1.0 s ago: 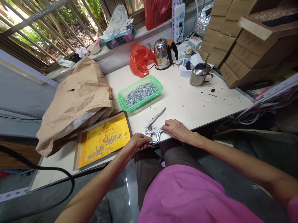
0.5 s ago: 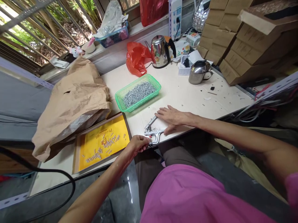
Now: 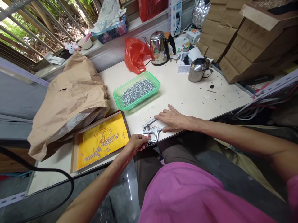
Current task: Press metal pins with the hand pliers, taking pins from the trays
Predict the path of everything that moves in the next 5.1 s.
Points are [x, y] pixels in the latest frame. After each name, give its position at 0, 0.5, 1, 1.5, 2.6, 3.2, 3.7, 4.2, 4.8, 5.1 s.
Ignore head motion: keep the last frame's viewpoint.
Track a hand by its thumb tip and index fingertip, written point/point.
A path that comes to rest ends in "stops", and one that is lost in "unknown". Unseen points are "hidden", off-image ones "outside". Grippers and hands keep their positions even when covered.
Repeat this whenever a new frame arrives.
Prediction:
silver hand pliers: [152, 131] [156, 126] [160, 124] [155, 126] [145, 132] [143, 134] [144, 132] [147, 137] [151, 132] [152, 131]
small metal pin: hidden hidden hidden hidden hidden hidden hidden hidden [121, 135] [138, 135]
left hand: [153, 137]/[147, 143] [159, 132]/[158, 117] [163, 128]/[164, 120] [164, 127]/[164, 122] [179, 145]/[174, 133] [178, 147]/[174, 133] [175, 169]/[176, 160] [118, 137]/[122, 137] [120, 136]/[122, 136] [138, 136]/[137, 136]
right hand: [163, 130]/[155, 118] [166, 131]/[157, 117] [168, 127]/[167, 121] [167, 124]/[166, 119] [145, 142]/[145, 142] [142, 145]/[144, 144] [141, 147]/[143, 148] [126, 107]/[119, 100] [164, 132]/[162, 130] [165, 133]/[162, 131]

